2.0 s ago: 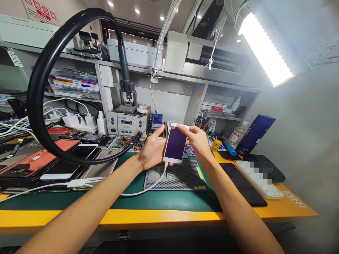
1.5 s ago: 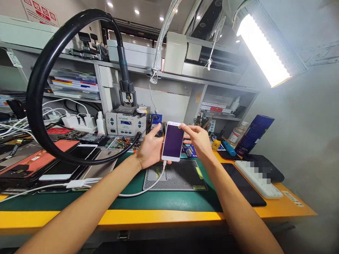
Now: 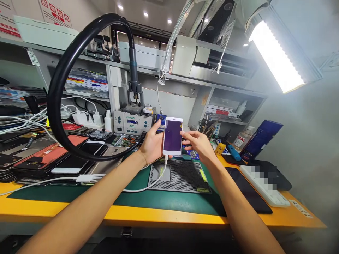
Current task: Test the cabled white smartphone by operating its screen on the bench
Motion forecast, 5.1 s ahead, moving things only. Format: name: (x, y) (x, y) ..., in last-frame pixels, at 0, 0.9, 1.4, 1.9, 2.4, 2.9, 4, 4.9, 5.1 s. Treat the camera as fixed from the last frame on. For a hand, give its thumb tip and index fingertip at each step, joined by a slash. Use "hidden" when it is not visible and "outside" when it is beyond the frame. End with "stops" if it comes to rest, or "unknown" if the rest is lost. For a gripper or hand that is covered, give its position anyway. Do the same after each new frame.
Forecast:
left hand: (161, 121)/(182, 129) (161, 124)/(177, 127) (159, 122)/(176, 130) (159, 123)/(177, 131) (161, 124)/(178, 131) (164, 126)/(179, 131) (167, 128)/(181, 136) (161, 124)/(179, 134) (161, 124)/(178, 133)
right hand: (181, 132)/(183, 135) (173, 146)/(175, 147) (172, 146)/(175, 146) (168, 146)/(174, 145) (166, 149)/(172, 144) (164, 149)/(170, 144) (205, 123)/(201, 133) (175, 150)/(169, 138) (174, 149)/(169, 137)

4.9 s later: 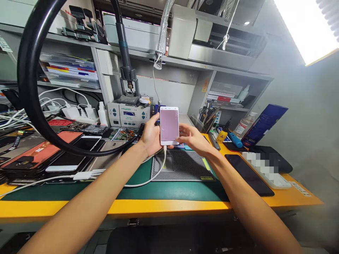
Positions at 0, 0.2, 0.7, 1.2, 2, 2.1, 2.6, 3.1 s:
white smartphone with charging cable: (169, 126) (169, 126) (170, 126) (170, 127) (176, 145) (176, 147) (166, 150) (164, 153)
left hand: (160, 113)/(180, 123) (160, 113)/(179, 122) (161, 114)/(180, 123) (161, 115)/(180, 124) (172, 128)/(180, 142) (173, 130)/(180, 144) (166, 135)/(170, 146) (166, 138)/(163, 155)
right hand: (177, 140)/(170, 128) (176, 139)/(169, 128) (177, 138)/(170, 129) (177, 136)/(171, 130) (198, 125)/(193, 124) (199, 125)/(195, 126) (196, 125)/(201, 132) (197, 126)/(201, 132)

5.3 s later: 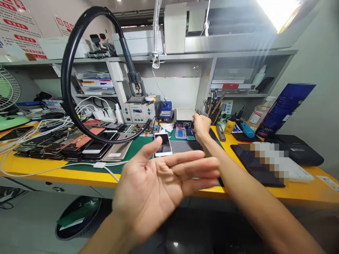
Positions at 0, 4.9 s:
left hand: (156, 150)/(189, 157) (207, 123)/(202, 123)
right hand: (194, 116)/(193, 119) (184, 124)/(185, 127)

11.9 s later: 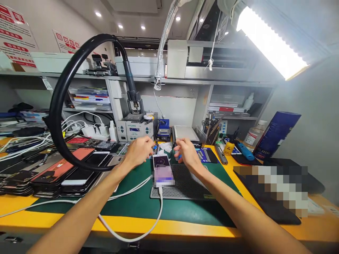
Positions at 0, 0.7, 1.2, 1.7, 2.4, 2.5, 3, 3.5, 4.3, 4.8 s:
white smartphone with charging cable: (163, 169) (163, 169) (167, 155) (167, 153) (168, 151) (168, 150) (169, 153) (168, 150) (163, 153) (165, 154)
left hand: (153, 143)/(155, 147) (156, 152)/(157, 154) (158, 155)/(166, 147) (155, 149)/(167, 146) (156, 148)/(169, 143) (157, 149)/(168, 143) (161, 151)/(165, 149) (159, 138)/(170, 149) (153, 139)/(172, 150) (157, 143)/(172, 153)
right hand: (177, 141)/(174, 143) (175, 146)/(170, 150) (179, 143)/(176, 145) (180, 141)/(177, 142) (172, 150)/(163, 151) (171, 151)/(161, 152) (176, 143)/(164, 148) (176, 138)/(166, 145) (172, 145)/(165, 148) (171, 151)/(163, 152)

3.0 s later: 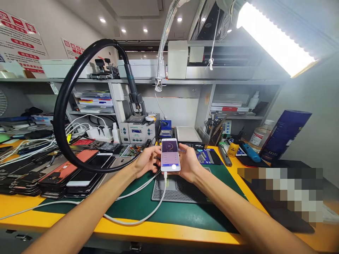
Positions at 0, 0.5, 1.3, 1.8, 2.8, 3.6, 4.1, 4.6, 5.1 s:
white smartphone with charging cable: (170, 155) (168, 152) (164, 154) (166, 156) (166, 157) (167, 157) (167, 157) (165, 152) (164, 151)
left hand: (162, 153)/(167, 151) (160, 140)/(172, 150) (155, 140)/(174, 151) (158, 144)/(173, 154) (161, 146)/(175, 154) (161, 145)/(175, 155) (161, 144)/(175, 154) (155, 140)/(175, 148) (154, 139)/(174, 147)
right hand: (177, 145)/(165, 149) (178, 140)/(167, 146) (174, 147)/(166, 149) (173, 152)/(164, 153) (171, 164)/(165, 155) (172, 150)/(164, 154) (168, 157)/(165, 154) (177, 167)/(166, 153) (172, 166)/(163, 154)

